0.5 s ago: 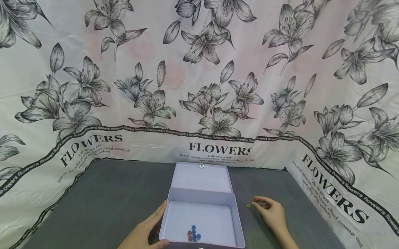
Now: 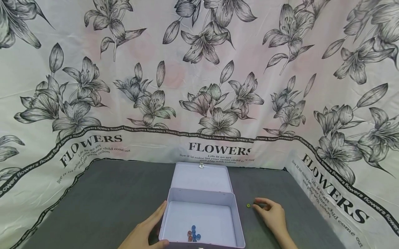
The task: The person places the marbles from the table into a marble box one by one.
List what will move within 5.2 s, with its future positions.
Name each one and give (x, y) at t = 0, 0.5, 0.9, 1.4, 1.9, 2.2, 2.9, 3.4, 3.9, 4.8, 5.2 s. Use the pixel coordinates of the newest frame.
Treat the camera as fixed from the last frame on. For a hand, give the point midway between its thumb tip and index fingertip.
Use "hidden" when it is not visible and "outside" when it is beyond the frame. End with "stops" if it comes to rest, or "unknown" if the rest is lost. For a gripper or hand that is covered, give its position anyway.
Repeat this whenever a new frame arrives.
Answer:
blue marble: (254, 203) (255, 203) (255, 203) (254, 195) (251, 187) (245, 188) (212, 183) (202, 182) (198, 200) (187, 219) (187, 219)
right hand: (256, 201) (257, 202) (256, 202) (256, 195) (253, 188) (248, 188) (215, 185) (206, 183) (202, 201) (204, 206) (206, 193)

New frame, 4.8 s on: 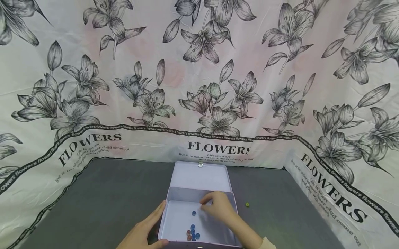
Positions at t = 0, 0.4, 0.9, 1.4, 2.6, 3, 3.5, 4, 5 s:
green marble: (247, 205) (247, 205) (247, 205) (247, 205) (248, 204) (248, 201) (249, 189) (238, 190) (200, 188)
right hand: (204, 205) (205, 192) (221, 184) (247, 189) (249, 203) (250, 200) (250, 189) (240, 189) (203, 189)

